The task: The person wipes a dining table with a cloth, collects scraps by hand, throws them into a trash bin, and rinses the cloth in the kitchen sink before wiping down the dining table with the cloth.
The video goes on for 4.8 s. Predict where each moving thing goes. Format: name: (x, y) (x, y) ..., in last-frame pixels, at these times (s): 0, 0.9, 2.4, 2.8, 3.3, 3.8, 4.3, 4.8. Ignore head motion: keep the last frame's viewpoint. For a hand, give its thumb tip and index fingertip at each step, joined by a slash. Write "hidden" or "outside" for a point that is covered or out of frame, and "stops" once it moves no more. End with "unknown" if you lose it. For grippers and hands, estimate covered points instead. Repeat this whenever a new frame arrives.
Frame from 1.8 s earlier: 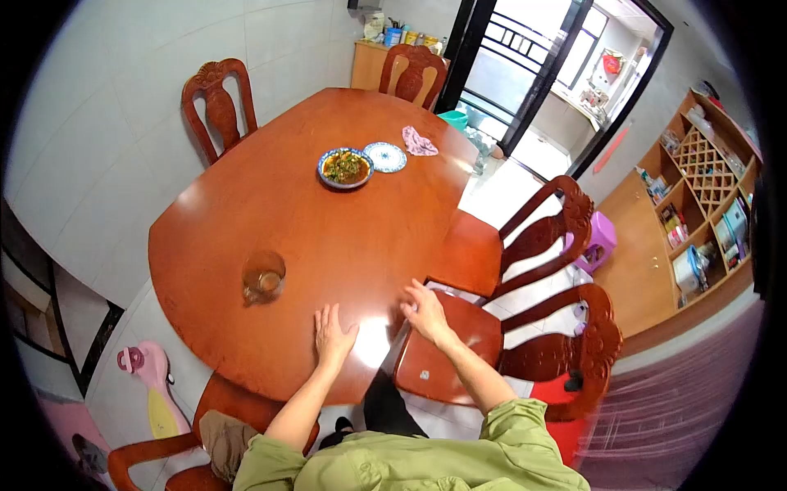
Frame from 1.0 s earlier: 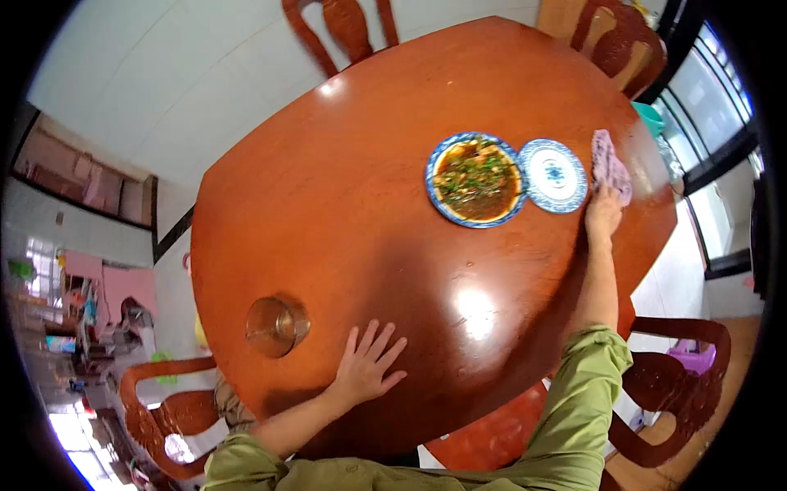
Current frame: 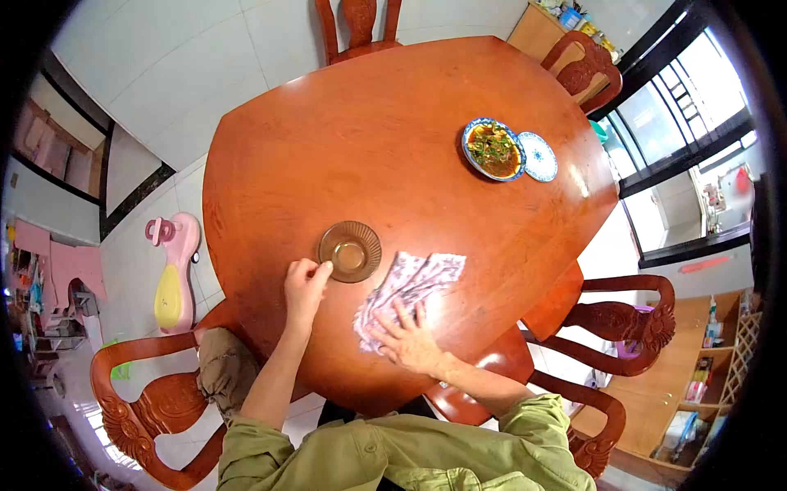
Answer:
pink patterned cloth: (408, 290) (381, 196) (459, 287) (446, 287) (474, 189) (452, 335) (328, 357) (404, 391)
brown glass cup: (349, 252) (241, 208) (249, 203) stops
left hand: (325, 264)/(320, 270) (232, 228)/(233, 240) (434, 313)/(441, 288) (417, 311)/(420, 287) (448, 211)/(450, 193) (412, 361)/(424, 347) (330, 356)/(320, 328) (387, 385)/(396, 384)
right hand: (382, 353)/(368, 328) (363, 229)/(369, 197) (407, 325)/(413, 295) (430, 305)/(435, 283) (457, 207)/(461, 191) (429, 365)/(443, 344) (341, 363)/(341, 343) (418, 394)/(424, 383)

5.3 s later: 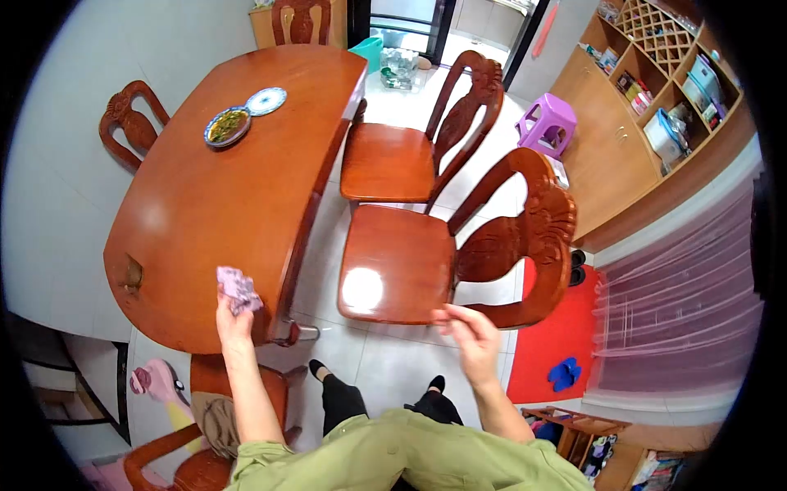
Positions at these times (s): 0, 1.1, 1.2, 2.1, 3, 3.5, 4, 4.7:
pink patterned cloth: (239, 290) (474, 103) (463, 98) (400, 55) (363, 52) (303, 79) (280, 49) (183, 107)
left hand: (227, 286)/(221, 277) (474, 102)/(457, 92) (462, 97)/(446, 88) (400, 52)/(386, 51) (366, 49)/(355, 53) (304, 76)/(294, 75) (289, 45)/(276, 47) (264, 80)/(255, 85)
right hand: (454, 323)/(447, 307) (613, 190)/(608, 189) (606, 176)/(601, 176) (478, 11)/(462, 13) (384, 11)/(380, 17) (336, 27)/(336, 34) (279, 49)/(273, 54) (192, 109)/(182, 114)

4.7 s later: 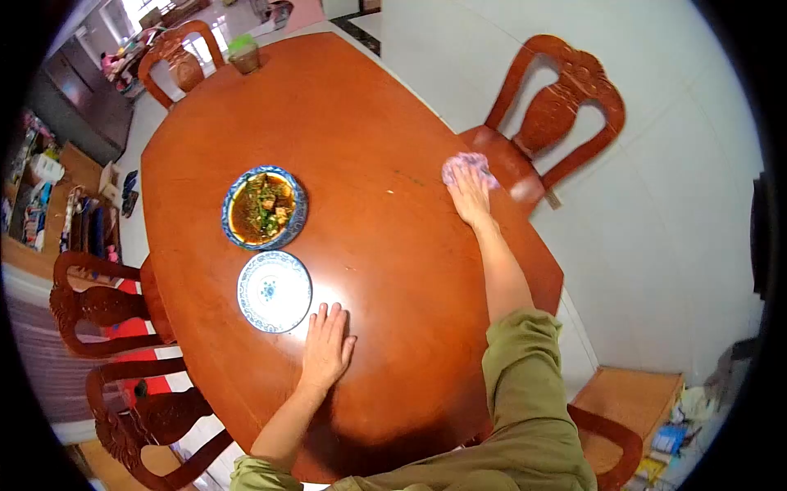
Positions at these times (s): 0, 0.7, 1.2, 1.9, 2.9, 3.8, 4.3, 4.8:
pink patterned cloth: (470, 171) (337, 320) (318, 283) (274, 349) (276, 396) (393, 324) (310, 410) (410, 330)
small blue and white plate: (274, 291) (272, 289) (279, 300) (271, 347) (203, 375) (267, 316) (284, 298) (285, 300)
left hand: (351, 339)/(343, 313) (302, 322)/(272, 304) (243, 314)/(227, 307) (228, 357)/(247, 342) (175, 391)/(186, 376) (228, 327)/(246, 313) (256, 325)/(244, 311) (249, 381)/(241, 368)
right hand: (449, 186)/(454, 165) (343, 317)/(341, 330) (326, 292)/(313, 281) (285, 369)/(271, 355) (283, 392)/(282, 397) (400, 333)/(395, 330) (322, 413)/(318, 409) (412, 332)/(400, 330)

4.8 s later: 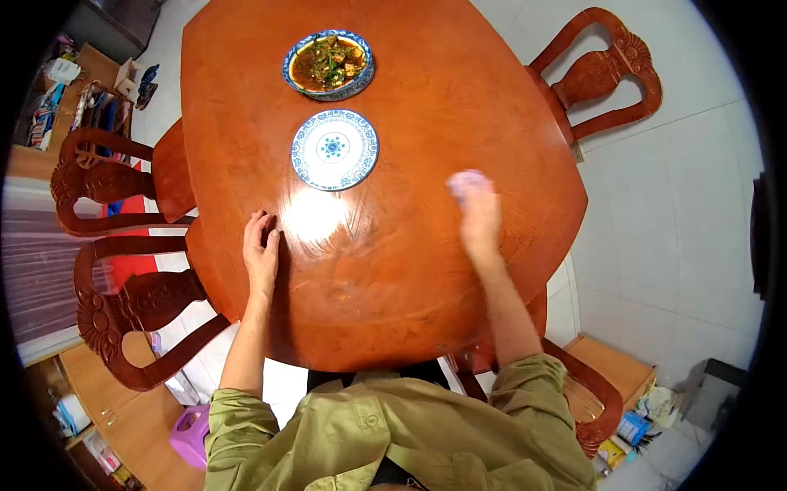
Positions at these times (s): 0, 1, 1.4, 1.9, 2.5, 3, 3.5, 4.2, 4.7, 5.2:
pink patterned cloth: (467, 187) (239, 165) (223, 201) (232, 231) (324, 326) (356, 289) (421, 276) (489, 319) (406, 294) (386, 329)
left hand: (274, 232)/(269, 217) (242, 169)/(255, 165) (227, 218)/(234, 213) (228, 241)/(236, 234) (309, 339)/(317, 328) (347, 305)/(353, 292) (403, 283)/(417, 274) (385, 377)/(394, 374) (390, 345)/(411, 347) (381, 342)/(401, 339)
right hand: (470, 188)/(457, 187) (435, 290)/(458, 274) (434, 290)/(457, 274) (433, 290)/(456, 275) (434, 295)/(458, 278) (451, 316)/(471, 300) (453, 317)/(472, 300) (468, 325)/(479, 307) (406, 301)/(405, 279) (392, 336)/(377, 328)

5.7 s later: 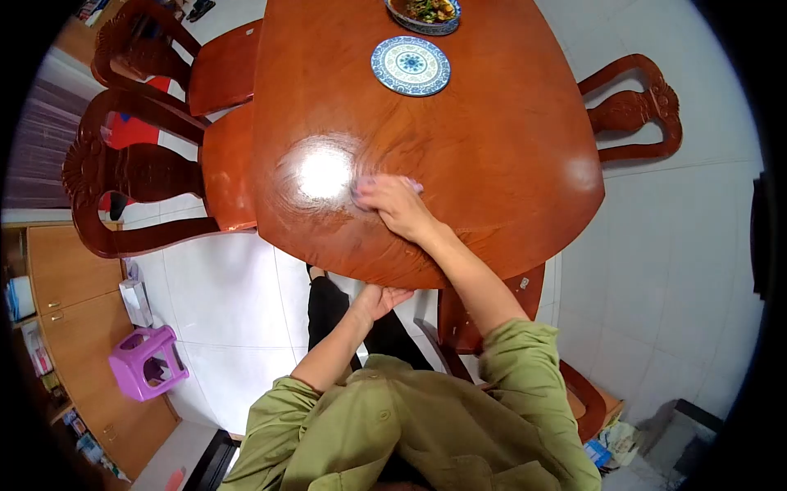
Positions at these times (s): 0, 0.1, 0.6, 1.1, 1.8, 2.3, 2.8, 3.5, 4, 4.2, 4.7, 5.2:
pink patterned cloth: (375, 191) (388, 220) (443, 245) (416, 231) (390, 269) (353, 294) (430, 247) (447, 191) (283, 127) (288, 165) (314, 68) outside
left hand: (388, 267)/(405, 270) (389, 266)/(407, 269) (386, 257)/(409, 260) (375, 258)/(399, 258) (364, 263)/(386, 261) (358, 272)/(369, 268) (347, 272)/(363, 273) (295, 269)/(313, 267) (255, 251)/(272, 246) (247, 257)/(262, 253) (213, 191)/(225, 187) (230, 102)/(244, 98)
right hand: (380, 201)/(365, 198) (394, 228)/(380, 226) (439, 258)/(438, 240) (420, 243)/(410, 226) (401, 277)/(394, 262) (356, 303)/(341, 293) (417, 249)/(422, 227) (419, 191)/(431, 168) (271, 147)/(264, 127) (281, 178)/(267, 164) (299, 74)/(295, 64) outside

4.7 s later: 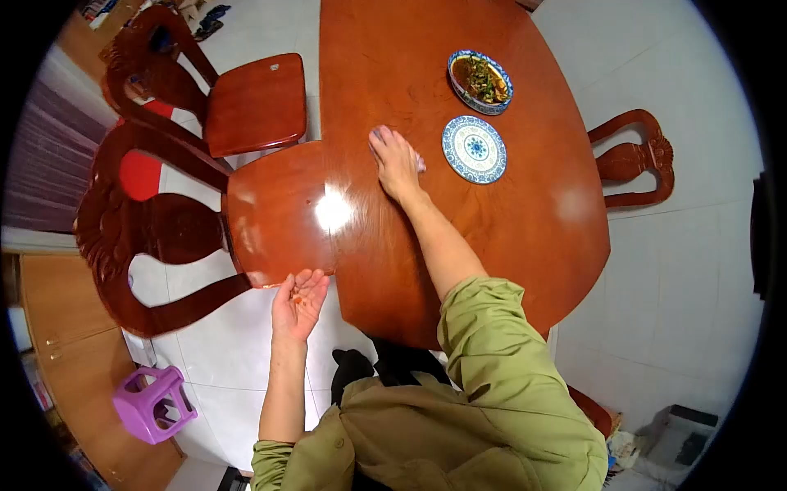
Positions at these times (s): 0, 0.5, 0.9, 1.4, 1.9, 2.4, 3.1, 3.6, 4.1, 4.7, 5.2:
pink patterned cloth: (393, 147) (455, 30) (442, 36) (396, 127) (213, 281) (173, 485) outside outside outside outside outside
left hand: (288, 276)/(306, 273) (300, 174)/(320, 173) (282, 183)/(300, 178) (251, 214)/(267, 214) (128, 351)/(134, 338) outside outside outside outside outside outside
right hand: (377, 151)/(372, 138) (449, 31)/(450, 26) (428, 37)/(438, 36) (392, 129)/(383, 116) (202, 268)/(202, 254) (163, 483)/(163, 482) outside outside outside outside outside

